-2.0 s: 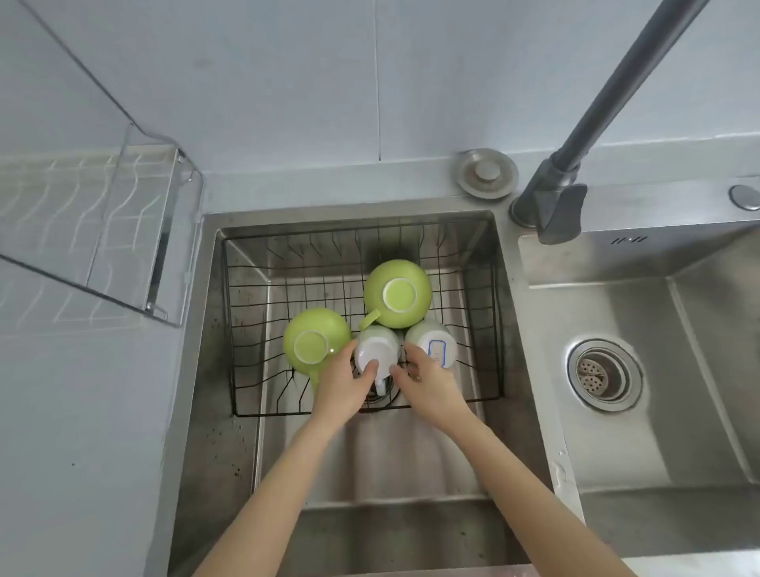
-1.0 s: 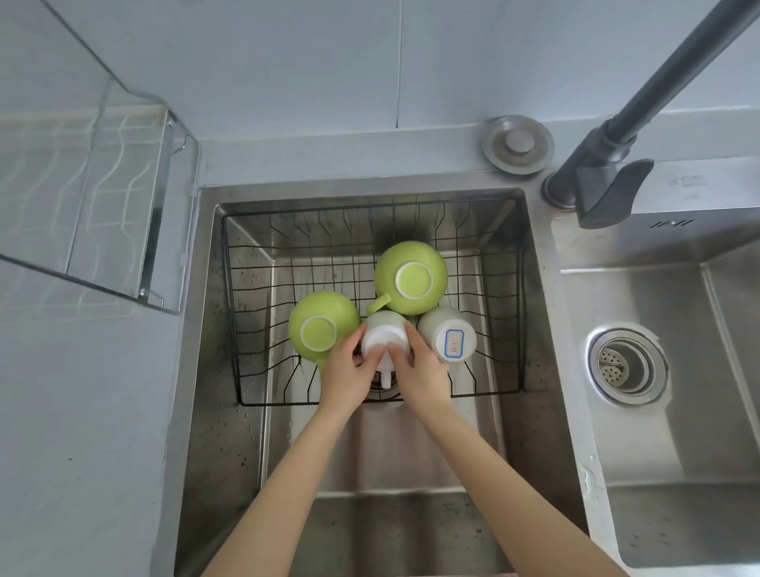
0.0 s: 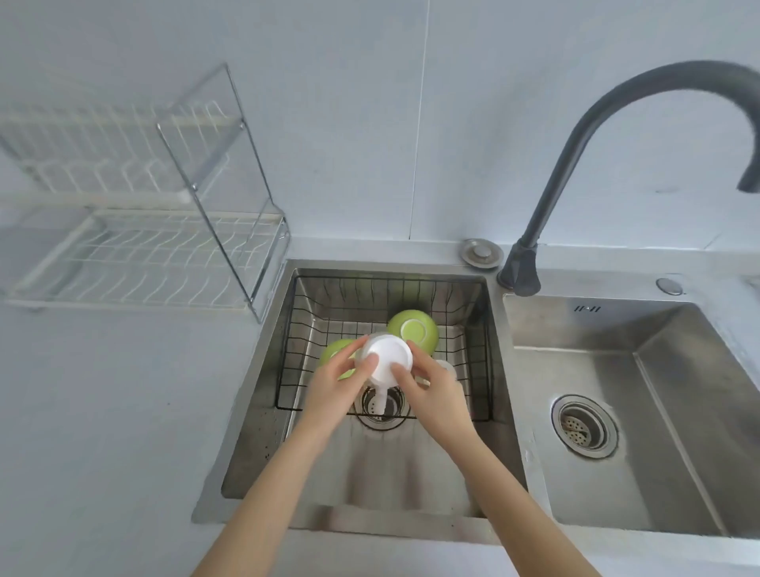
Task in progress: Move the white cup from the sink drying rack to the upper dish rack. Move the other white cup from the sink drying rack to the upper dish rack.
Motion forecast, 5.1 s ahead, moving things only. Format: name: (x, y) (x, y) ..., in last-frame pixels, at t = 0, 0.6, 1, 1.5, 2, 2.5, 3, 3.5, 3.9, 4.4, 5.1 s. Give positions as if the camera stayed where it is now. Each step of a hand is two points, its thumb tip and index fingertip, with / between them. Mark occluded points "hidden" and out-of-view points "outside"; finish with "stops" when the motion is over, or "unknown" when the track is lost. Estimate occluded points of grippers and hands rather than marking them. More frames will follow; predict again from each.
plain white cup: (385, 359) (292, 360) (170, 300) outside (37, 61) (131, 119) (160, 151) (167, 153) stops
left hand: (382, 354)/(379, 336) (270, 349)/(283, 331) (133, 329)/(158, 262) outside (6, 70)/(26, 32) (111, 124)/(123, 102) (141, 156)/(151, 137) (117, 134)/(132, 104) (58, 71)/(83, 31) (227, 151)/(243, 89) (382, 275)/(381, 244)
right hand: (393, 364)/(399, 340) (294, 391)/(308, 335) (165, 334)/(187, 270) outside/(10, 112) (13, 58)/(53, 18) (113, 111)/(137, 85) (148, 146)/(174, 129) (135, 119)/(145, 80) (111, 92)/(116, 22) (304, 175)/(310, 106) (443, 291)/(447, 261)

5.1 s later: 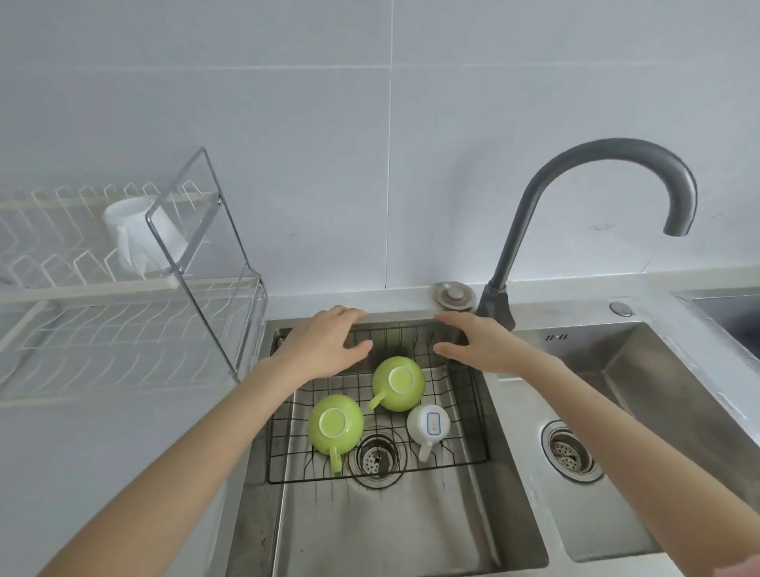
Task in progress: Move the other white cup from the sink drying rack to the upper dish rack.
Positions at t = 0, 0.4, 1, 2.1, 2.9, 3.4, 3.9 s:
white cup with blue label: (429, 425) (429, 425) (427, 424) (425, 421) (365, 378) (223, 327) outside
left hand: (376, 337)/(369, 305) (410, 383)/(400, 361) (425, 414)/(408, 407) (422, 409)/(415, 408) (348, 362)/(363, 354) (158, 307)/(202, 316) outside
right hand: (434, 345)/(432, 314) (442, 376)/(443, 361) (436, 410)/(441, 401) (429, 403)/(436, 396) (381, 414)/(372, 349) (221, 354)/(211, 276) outside

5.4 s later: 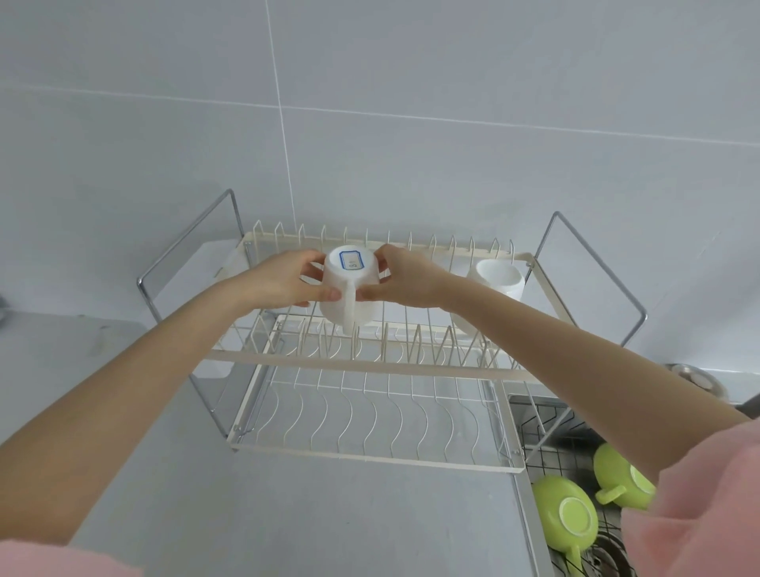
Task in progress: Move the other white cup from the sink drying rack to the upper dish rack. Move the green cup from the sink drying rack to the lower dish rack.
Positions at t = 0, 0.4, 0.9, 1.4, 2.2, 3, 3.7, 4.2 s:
green cup: (623, 475) (623, 475) (623, 475) (623, 475) (623, 475) (623, 475) (623, 473) (605, 478)
left hand: (340, 293)/(341, 264) (341, 296)/(339, 267) (328, 280)/(322, 243) (441, 270)/(422, 193) outside (713, 480)/(673, 416) (656, 478)/(619, 444) (637, 470)/(597, 448)
right hand: (352, 295)/(368, 270) (353, 300)/(372, 270) (367, 293)/(375, 245) (499, 289)/(495, 204) outside (747, 482)/(723, 424) (678, 483)/(667, 455) (656, 475)/(652, 462)

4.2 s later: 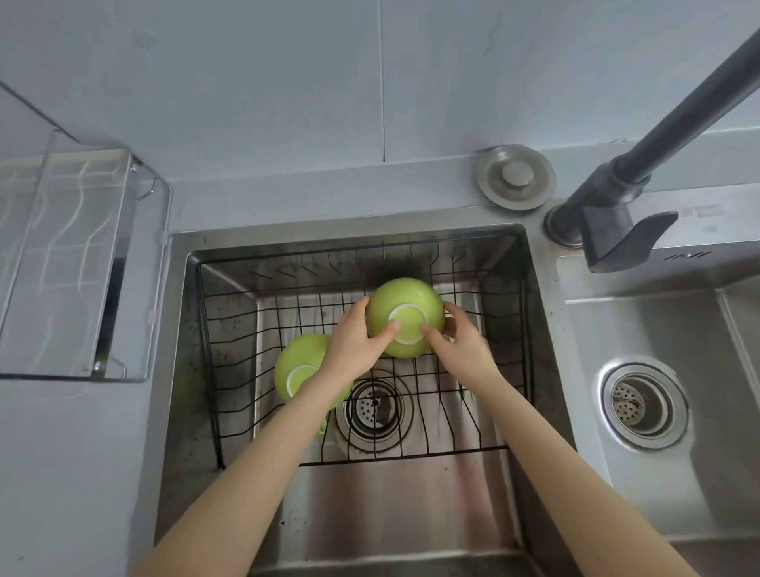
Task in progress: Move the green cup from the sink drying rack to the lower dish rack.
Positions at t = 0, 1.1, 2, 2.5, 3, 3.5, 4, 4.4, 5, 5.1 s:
green cup: (405, 318) (392, 397) (40, 528) outside outside outside outside (6, 296) (11, 278) (7, 279)
left hand: (399, 320)/(371, 294) (366, 439)/(352, 400) outside outside outside outside outside outside outside outside
right hand: (423, 323)/(441, 300) (408, 428)/(426, 374) outside outside outside outside outside outside outside outside

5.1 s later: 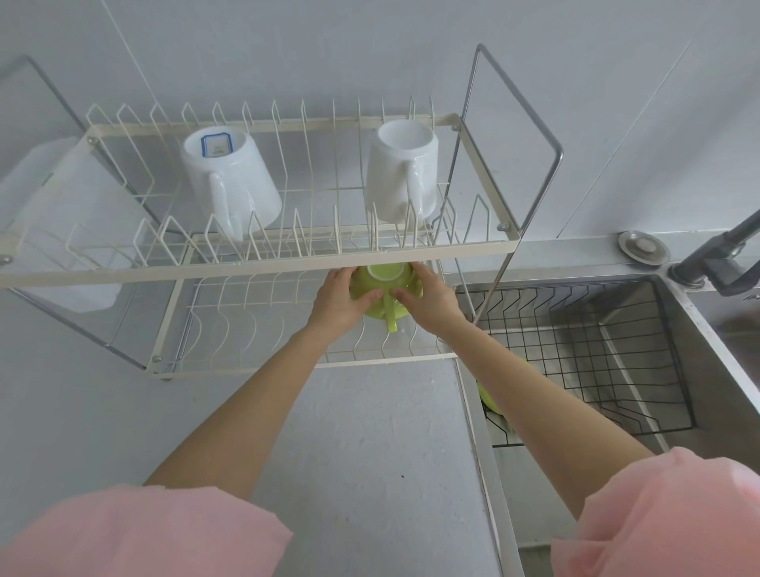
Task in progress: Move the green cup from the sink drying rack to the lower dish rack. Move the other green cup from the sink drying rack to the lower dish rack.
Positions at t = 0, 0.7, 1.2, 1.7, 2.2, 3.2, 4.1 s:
green cup: (488, 399) (488, 399) (488, 399) (488, 399) (512, 383) (493, 389) (528, 378)
left hand: (382, 292)/(364, 265) (382, 352)/(367, 302) (459, 403)/(450, 354) (558, 397)/(536, 355) (550, 391)/(524, 383) (514, 379)/(490, 377) (564, 386)/(521, 364)
right hand: (392, 285)/(409, 256) (411, 363)/(422, 307) (526, 418)/(525, 367) (609, 403)/(602, 364) (587, 389)/(576, 362) (529, 379)/(535, 366) (588, 388)/(585, 369)

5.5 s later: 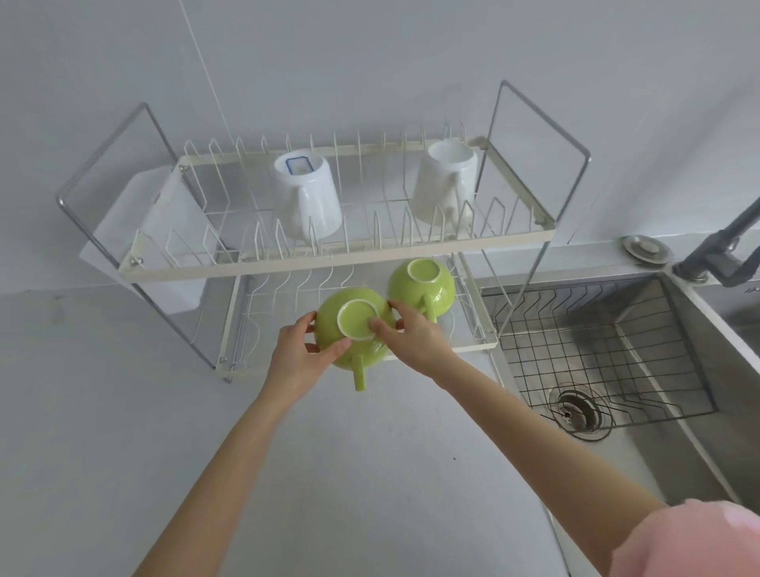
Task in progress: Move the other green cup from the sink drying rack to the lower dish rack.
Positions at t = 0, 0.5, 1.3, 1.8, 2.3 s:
green cup: (355, 327) (329, 321) (327, 309) (325, 297) (325, 297)
left hand: (346, 336)/(318, 307) (321, 318)/(299, 303) (330, 315)/(302, 295) (327, 300)/(306, 282) (325, 299)/(306, 281)
right hand: (368, 314)/(384, 296) (341, 304)/(353, 311) (329, 311)/(348, 278) (329, 294)/(346, 269) (329, 297)/(345, 273)

